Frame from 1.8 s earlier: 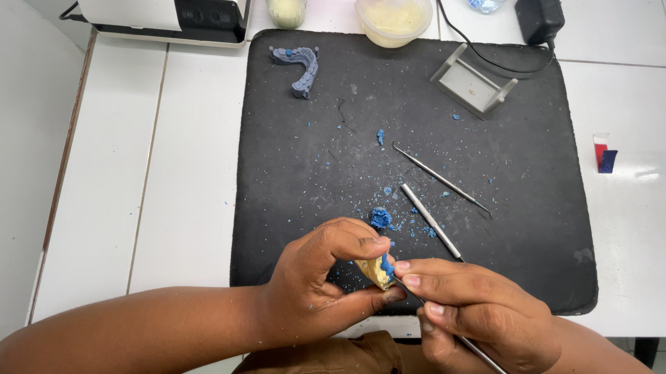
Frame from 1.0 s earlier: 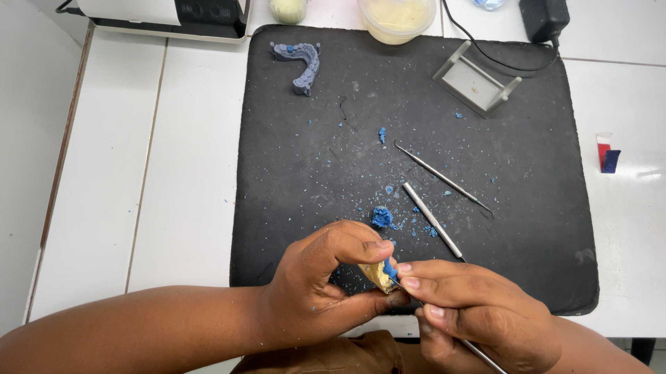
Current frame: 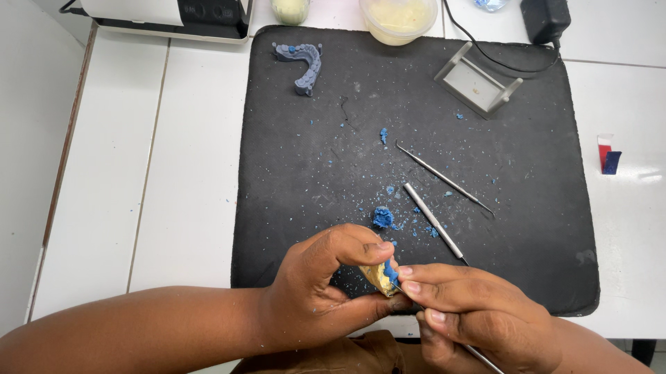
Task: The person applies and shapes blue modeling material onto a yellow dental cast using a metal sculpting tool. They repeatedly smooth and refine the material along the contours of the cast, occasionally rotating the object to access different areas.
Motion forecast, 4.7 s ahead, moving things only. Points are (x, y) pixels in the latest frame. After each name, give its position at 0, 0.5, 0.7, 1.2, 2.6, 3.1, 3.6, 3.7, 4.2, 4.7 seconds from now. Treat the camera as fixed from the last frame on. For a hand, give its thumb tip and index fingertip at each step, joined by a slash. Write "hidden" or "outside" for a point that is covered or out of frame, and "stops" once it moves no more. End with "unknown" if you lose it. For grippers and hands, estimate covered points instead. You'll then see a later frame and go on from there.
yellow dental cast with blue wax: (382, 276) (383, 279) (383, 279) (383, 276) (389, 280) (388, 279) (384, 266) (381, 265) (362, 242) (353, 223)
metal sculpting tool with flat blade: (461, 342) (459, 333) (457, 335) (461, 339) (470, 340) (474, 339) (511, 336) (526, 342) (458, 344) (461, 349)
left hand: (399, 306)/(385, 253) (401, 304)/(388, 264) (399, 301)/(391, 264) (403, 304)/(393, 254) (404, 306)/(392, 262) (404, 303)/(392, 262) (398, 307)/(381, 240) (397, 295)/(369, 245) (379, 256)/(358, 227) (375, 243)/(347, 209)
right hand: (422, 320)/(435, 308) (424, 319)/(439, 308) (421, 327)/(435, 316) (424, 323)/(441, 318) (429, 318)/(437, 318) (432, 315)/(443, 312) (455, 323)/(456, 284) (473, 331)/(449, 286) (409, 340)/(404, 307) (404, 319)/(416, 311)

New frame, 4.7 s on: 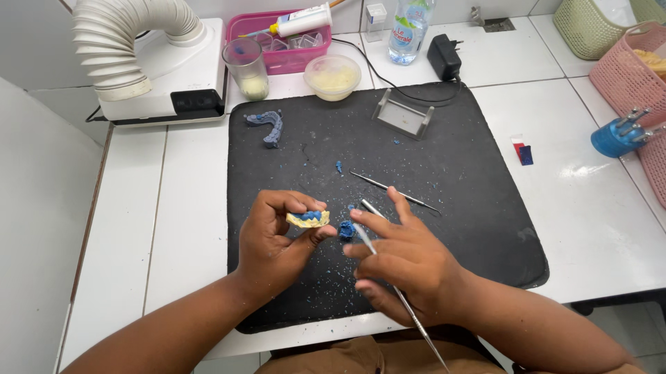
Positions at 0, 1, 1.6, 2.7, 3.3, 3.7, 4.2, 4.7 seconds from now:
yellow dental cast with blue wax: (308, 219) (349, 237) (348, 238) (333, 249) (334, 259) (335, 261) (336, 266) (338, 267)
metal sculpting tool with flat blade: (401, 297) (398, 253) (399, 254) (408, 284) (397, 297) (393, 298) (411, 304) (403, 303)
left hand: (328, 233)/(302, 209) (335, 270)/(329, 238) (335, 270)/(327, 239) (343, 271)/(337, 244) (351, 281)/(337, 249) (353, 282)/(339, 255) (354, 289)/(339, 259) (357, 291)/(341, 260)
right hand: (357, 285)/(361, 274) (368, 242)/(364, 228) (366, 246)/(363, 226) (377, 275)/(375, 254) (377, 296)/(376, 279) (365, 285)/(381, 286) (395, 300)/(394, 281) (387, 303)/(388, 283)

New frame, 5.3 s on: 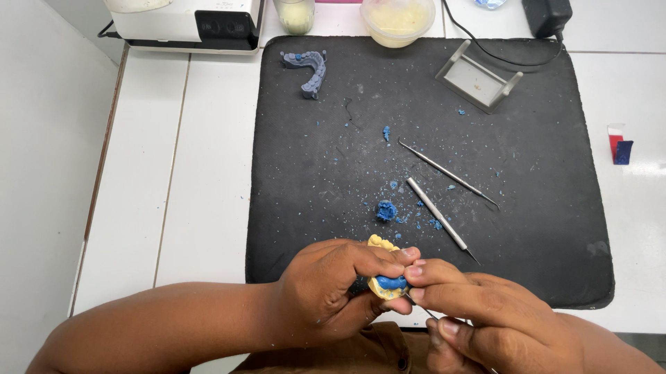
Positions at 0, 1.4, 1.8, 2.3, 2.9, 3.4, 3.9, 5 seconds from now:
yellow dental cast with blue wax: (387, 278) (385, 277) (385, 277) (393, 271) (391, 270) (392, 266) (380, 268) (392, 271)
metal sculpting tool with flat blade: (465, 344) (468, 338) (463, 341) (496, 335) (486, 335) (514, 323) (512, 323) (466, 329)
left hand: (408, 302)/(395, 272) (406, 306)/(391, 270) (407, 303)/(390, 267) (396, 299)/(396, 260) (393, 300)/(402, 241) (389, 283)/(406, 229) (367, 241)/(413, 241) (378, 256)/(404, 237)
right hand: (433, 333)/(451, 322) (443, 329)/(451, 319) (436, 325)/(447, 312) (452, 311)/(475, 298) (434, 307)/(453, 309) (455, 314)/(467, 302) (460, 302)/(485, 288) (411, 275)/(424, 256)

